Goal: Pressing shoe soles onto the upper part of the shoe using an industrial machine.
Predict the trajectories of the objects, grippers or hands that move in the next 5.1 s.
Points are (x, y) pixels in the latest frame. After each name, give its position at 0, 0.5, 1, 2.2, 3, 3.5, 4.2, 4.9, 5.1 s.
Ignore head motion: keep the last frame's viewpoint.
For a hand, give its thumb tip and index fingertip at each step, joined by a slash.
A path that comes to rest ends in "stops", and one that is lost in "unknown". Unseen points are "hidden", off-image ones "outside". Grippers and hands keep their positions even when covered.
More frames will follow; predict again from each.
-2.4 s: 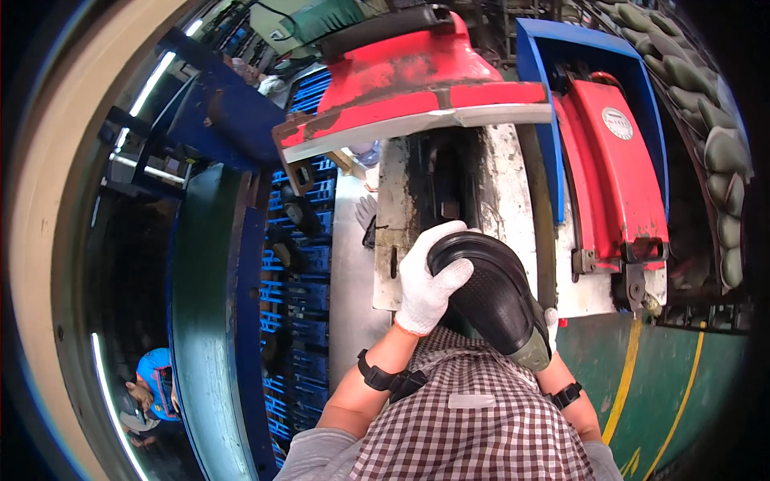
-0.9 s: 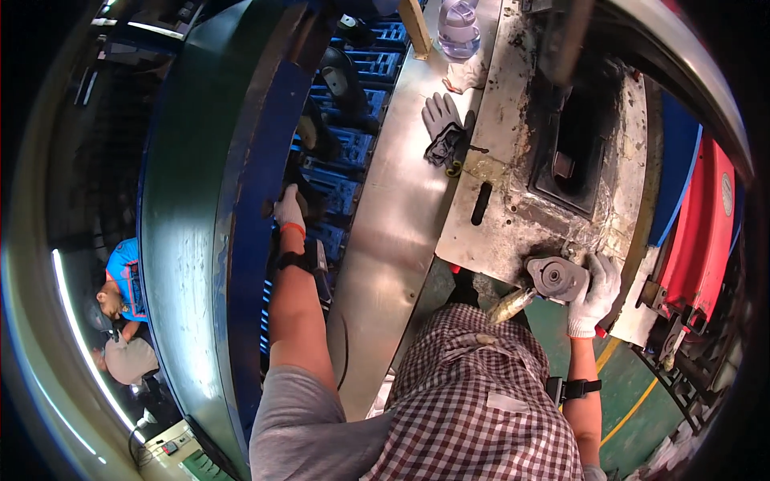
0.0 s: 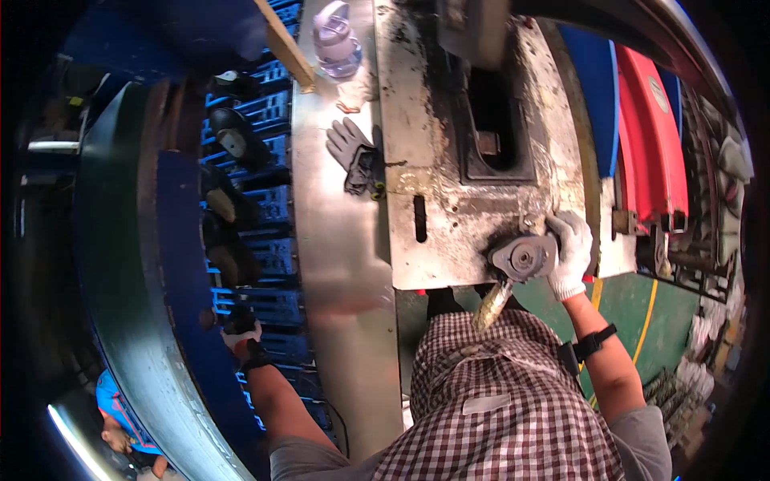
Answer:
black shoe on a green last: (239, 317) (297, 345) (505, 129) hidden hidden hidden hidden hidden hidden
black shoe on a green last: hidden hidden hidden hidden hidden hidden hidden (625, 153) (621, 191)
red press lid with a grey dial: (602, 24) (602, 24) (602, 24) (571, 86) (505, 96) (544, 90) stops
red press lid with a white dial: (650, 138) (650, 138) (650, 138) (650, 138) (650, 138) (650, 138) (634, 126) (692, 100) (665, 73)
tape-wrapped valve lever: (491, 307) (491, 307) (491, 307) (491, 307) (559, 282) (568, 284) hidden hidden hidden
tape-wrapped valve lever: (666, 268) (666, 268) (666, 268) (666, 268) (666, 268) (658, 279) (646, 295) (655, 287) (655, 287)
left hand: (222, 327)/(228, 316) (283, 370)/(303, 335) (421, 225)/(357, 158) (613, 194)/(570, 186) (543, 226)/(507, 217) (559, 183)/(557, 177) (671, 241)/(688, 225) unknown
right hand: (552, 236)/(552, 219) (555, 241)/(550, 225) (515, 166)/(525, 110) (523, 307)/(503, 289) (560, 271)/(550, 270) (656, 247)/(648, 250) (641, 294)/(639, 282) (664, 166)/(655, 152) (677, 220)/(658, 189)

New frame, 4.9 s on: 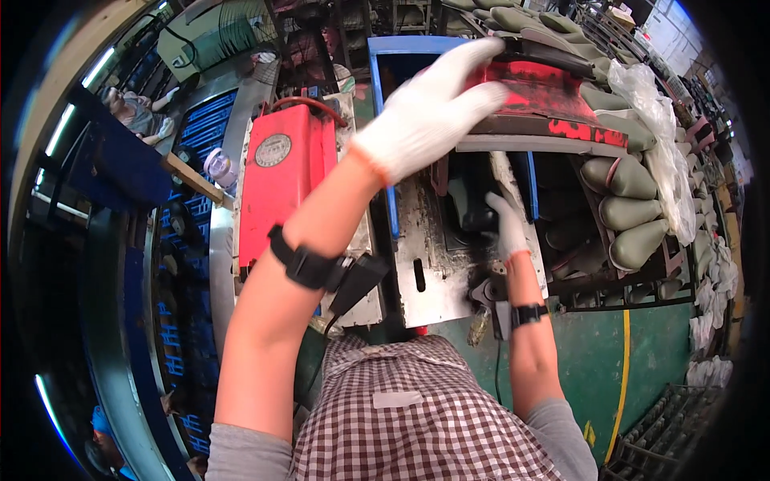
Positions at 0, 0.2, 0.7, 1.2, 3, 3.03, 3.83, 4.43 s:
black shoe on a green last: (472, 198) (459, 239) (377, 293) (316, 281) (181, 333) (181, 333) hidden hidden
black shoe on a green last: hidden hidden hidden hidden (195, 390) (196, 393) (301, 280) (459, 185)
red press lid with a white dial: (541, 102) (504, 93) stops
left hand: (497, 91)/(489, 47) (354, 160)/(351, 142) (306, 270)/(305, 222) (191, 277)/(210, 246) (182, 394)/(188, 387) (184, 398)/(190, 391) (286, 339)/(269, 287) (395, 151)/(368, 85)
right hand: (488, 196)/(492, 185) (493, 246)/(474, 224) (429, 309)/(389, 289) (326, 301)/(304, 285) (324, 321)/(302, 311) (324, 322)/(301, 311) (332, 328)/(331, 271) (452, 204)/(468, 175)

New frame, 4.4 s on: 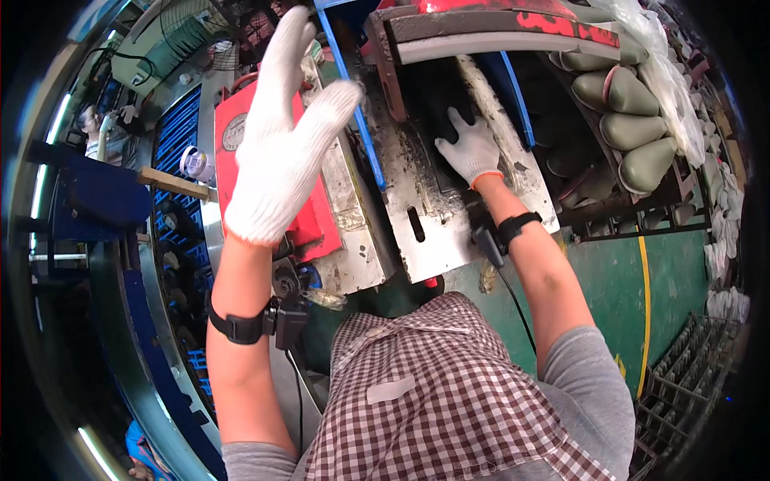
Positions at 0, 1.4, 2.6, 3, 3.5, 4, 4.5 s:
red press lid with a white dial: (499, 24) (447, 118) (445, 111) stops
left hand: (346, 77)/(307, 22) (469, 219)/(474, 190) (305, 257)/(288, 254) stops
right hand: (444, 141)/(455, 109) (503, 265)/(487, 272) (519, 203)/(525, 208) stops

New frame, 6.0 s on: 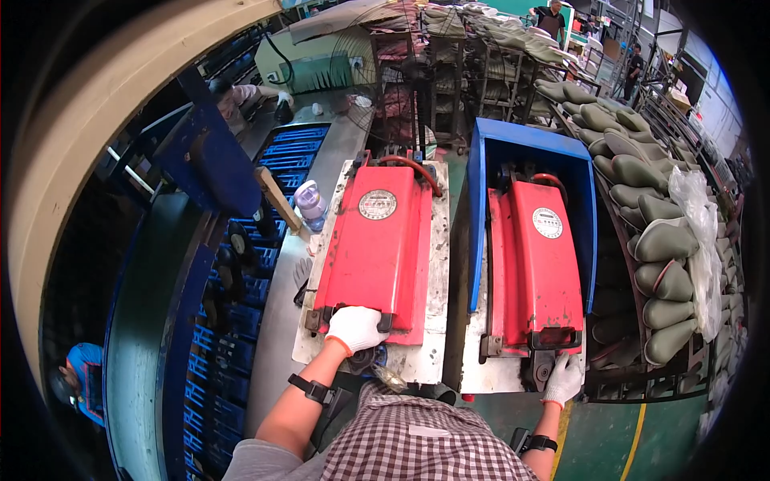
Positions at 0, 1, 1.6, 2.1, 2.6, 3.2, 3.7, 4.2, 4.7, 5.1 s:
black shoe on a green last: hidden hidden hidden hidden hidden hidden hidden hidden (369, 269) (303, 316)
red press lid with a grey dial: (378, 250) (378, 250) (378, 250) (378, 250) (378, 250) (378, 250) (378, 250) (376, 241) (331, 200) (331, 200)
tape-wrapped valve lever: (389, 379) (389, 379) (389, 379) (389, 379) (389, 379) (390, 379) (362, 382) (333, 383) stops
left hand: (387, 335)/(372, 327) (389, 335)/(373, 329) (389, 337)/(372, 328) (388, 337)/(371, 329) (391, 337)/(373, 329) (388, 332)/(377, 326) (397, 336)/(382, 329) (350, 257)/(351, 223) (288, 301)/(273, 266) (295, 341)/(314, 314)
right hand: (567, 353)/(568, 360) (568, 354)/(568, 361) (568, 354)/(569, 361) (568, 355)/(569, 362) (572, 357)/(573, 363) (379, 378)/(386, 376) (339, 394)/(343, 406) (368, 304)/(383, 291) (383, 279)/(392, 259) (344, 351)/(337, 332)

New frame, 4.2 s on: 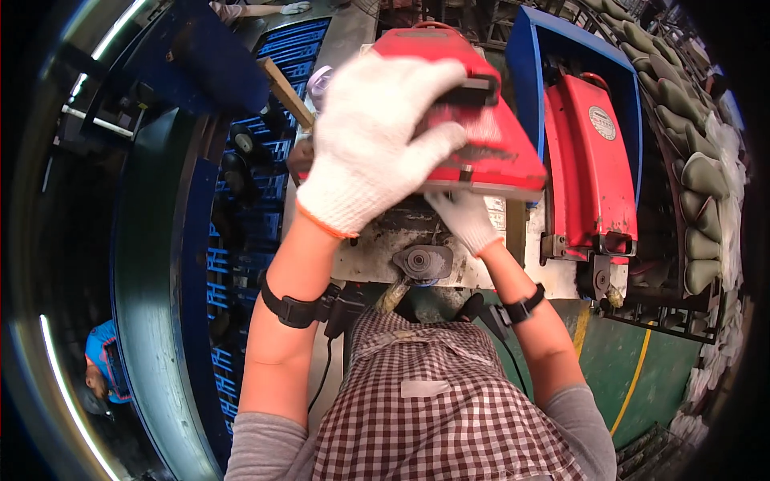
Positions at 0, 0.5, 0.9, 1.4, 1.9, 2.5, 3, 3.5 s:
black shoe on a green last: hidden (418, 156) (355, 219) (315, 273) (286, 294) (235, 262) stops
black shoe on a green last: hidden hidden hidden hidden hidden hidden (237, 314) (272, 322)
red press lid with a grey dial: (451, 114) (412, 51) (412, 51) (412, 51) (412, 51) hidden hidden hidden
left hand: (444, 128)/(452, 79) (345, 200)/(318, 153) (350, 255)/(361, 216) (347, 333)/(291, 267) (309, 317)/(278, 291) (233, 260)/(221, 271) (212, 313)/(225, 311) (272, 338)/(275, 317)
right hand: (423, 197)/(435, 182) (439, 167)/(442, 144) (406, 259)/(390, 236) (320, 259)/(322, 197) (369, 245)/(368, 210) (407, 251)/(402, 240) (411, 250)/(411, 247) (391, 255)/(386, 244)

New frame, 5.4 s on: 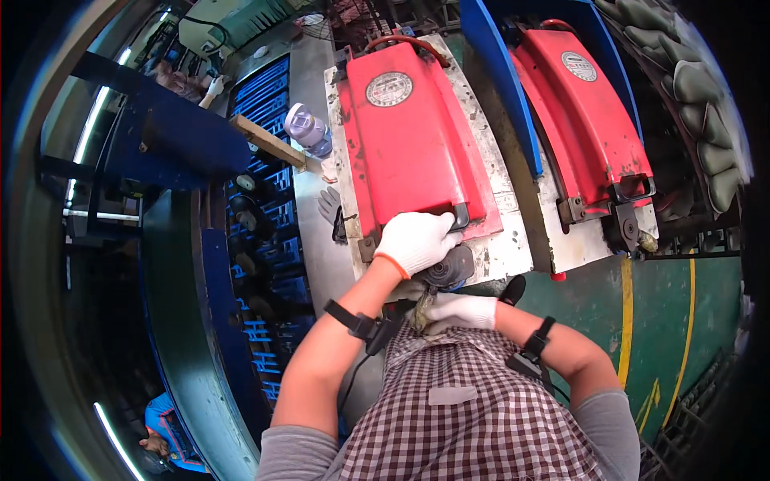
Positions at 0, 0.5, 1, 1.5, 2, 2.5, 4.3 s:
tape-wrapped valve lever: (421, 313) (484, 284) stops
right hand: (430, 313)/(413, 308) (561, 248)/(555, 239) (647, 227)/(644, 231) (642, 217)/(641, 220) stops

